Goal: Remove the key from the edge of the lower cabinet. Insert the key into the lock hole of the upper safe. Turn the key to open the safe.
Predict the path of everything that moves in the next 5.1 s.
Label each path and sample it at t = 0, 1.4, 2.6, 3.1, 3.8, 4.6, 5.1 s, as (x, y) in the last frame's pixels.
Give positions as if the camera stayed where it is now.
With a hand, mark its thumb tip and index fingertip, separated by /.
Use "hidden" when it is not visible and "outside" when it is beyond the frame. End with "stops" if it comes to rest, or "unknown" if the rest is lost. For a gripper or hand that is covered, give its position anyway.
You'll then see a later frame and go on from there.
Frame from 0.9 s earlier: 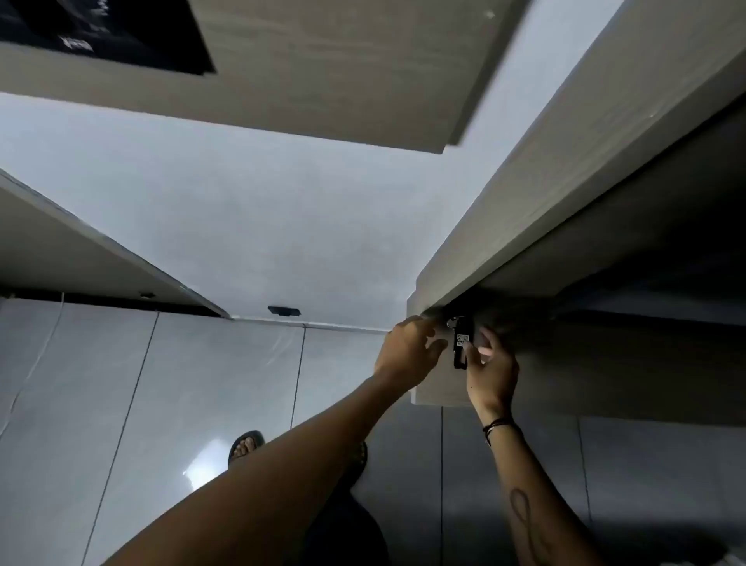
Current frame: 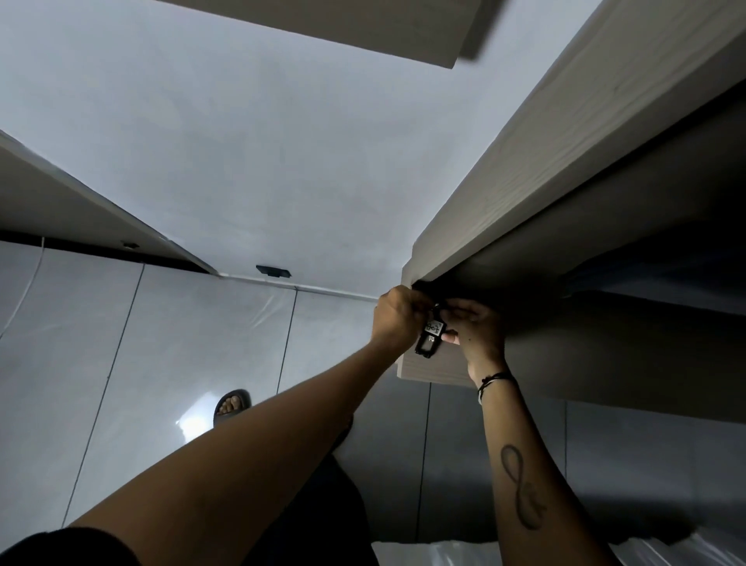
key with black tag: (432, 330) (44, 210) hidden hidden hidden hidden hidden
left hand: (420, 312)/(428, 306) (22, 201)/outside unknown
right hand: (444, 314)/(444, 306) (24, 171)/(21, 147) unknown

